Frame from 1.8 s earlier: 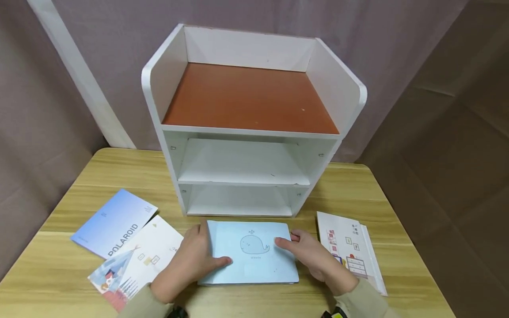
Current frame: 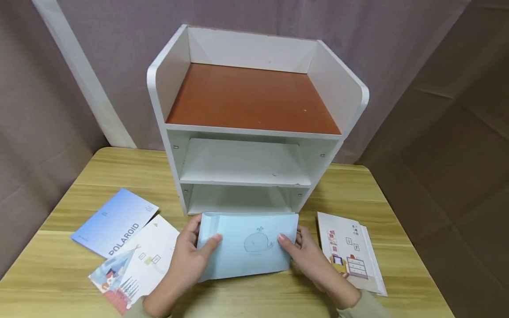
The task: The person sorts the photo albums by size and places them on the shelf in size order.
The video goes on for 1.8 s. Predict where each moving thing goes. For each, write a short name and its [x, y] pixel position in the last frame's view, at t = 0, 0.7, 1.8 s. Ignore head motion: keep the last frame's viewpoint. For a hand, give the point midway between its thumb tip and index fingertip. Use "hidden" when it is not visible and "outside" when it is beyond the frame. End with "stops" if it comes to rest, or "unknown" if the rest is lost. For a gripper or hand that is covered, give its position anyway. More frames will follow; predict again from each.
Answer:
light blue whale photo album: [247, 246] [242, 234] [261, 169]
left hand: [228, 224] [213, 216] [218, 182]
right hand: [293, 228] [281, 237] [309, 183]

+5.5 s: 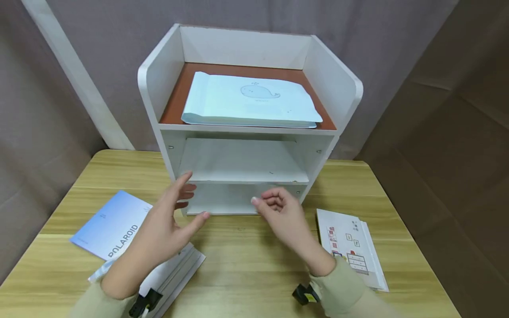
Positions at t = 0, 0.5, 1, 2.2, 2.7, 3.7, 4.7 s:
white photo album with tent picture: [163, 272] [163, 272] [158, 267] [162, 269] [171, 267] [198, 264] [227, 226]
left hand: [209, 191] [185, 217] [170, 234] [174, 236] [178, 232] [191, 231] [215, 228]
right hand: [265, 199] [239, 240] [225, 255] [218, 250] [215, 246] [232, 232] [260, 204]

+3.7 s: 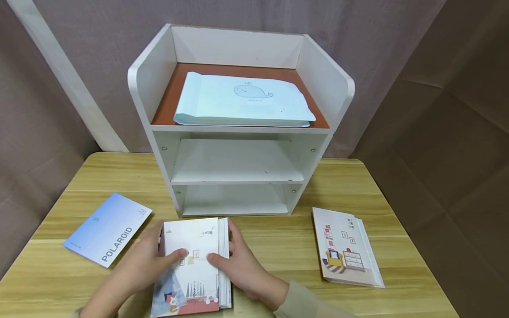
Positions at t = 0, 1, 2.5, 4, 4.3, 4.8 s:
white photo album with tent picture: [193, 266] [221, 226] [209, 191] [205, 181] [204, 177] [205, 169]
left hand: [186, 233] [211, 229] [198, 201] [197, 206] [196, 203] [196, 195]
right hand: [228, 232] [255, 204] [246, 215] [248, 198] [248, 196] [250, 191]

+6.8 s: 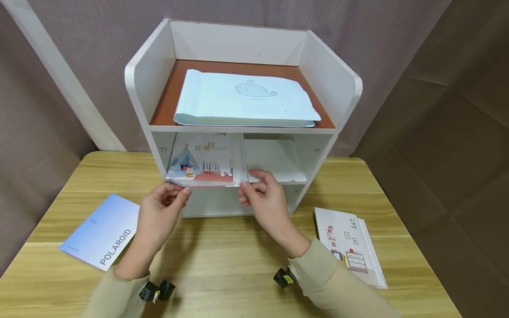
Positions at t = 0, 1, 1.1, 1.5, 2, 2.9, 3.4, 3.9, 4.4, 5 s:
white photo album with dresser picture: [349, 246] [349, 246] [349, 246] [349, 246] [349, 246] [345, 248] [343, 249] [341, 250] [319, 254] [313, 249]
left hand: [198, 190] [233, 213] [238, 214] [258, 218] [308, 239] [332, 245] [334, 249] [335, 251] [307, 251] [300, 246]
right hand: [254, 177] [292, 208] [297, 211] [323, 220] [345, 223] [363, 229] [359, 229] [362, 227] [340, 225] [332, 220]

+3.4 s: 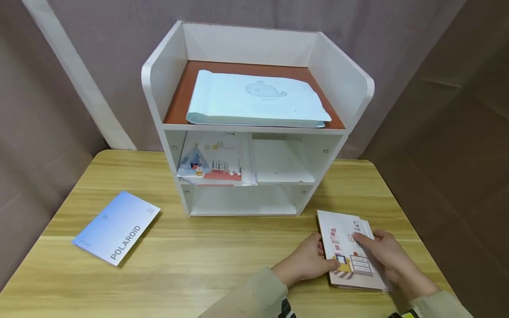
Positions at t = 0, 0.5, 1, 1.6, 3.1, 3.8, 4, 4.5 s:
white photo album with dresser picture: [352, 250] [350, 252] [328, 254] [322, 247] [300, 222] [283, 205] [282, 194] [290, 180]
left hand: [341, 251] [343, 254] [315, 252] [308, 247] [291, 231] [278, 216] [277, 206] [280, 197]
right hand: [367, 232] [371, 230] [348, 227] [340, 221] [323, 196] [308, 217] [308, 218] [311, 209]

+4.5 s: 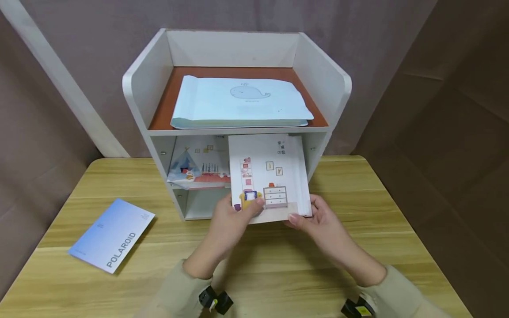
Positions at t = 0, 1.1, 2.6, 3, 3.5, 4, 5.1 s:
white photo album with dresser picture: [269, 178] [270, 179] [272, 169] [270, 165] [268, 160] stops
left hand: [270, 196] [258, 203] [264, 200] [264, 199] [264, 192] [262, 189] [237, 210]
right hand: [301, 206] [303, 207] [303, 199] [301, 194] [301, 189] [301, 186] [272, 208]

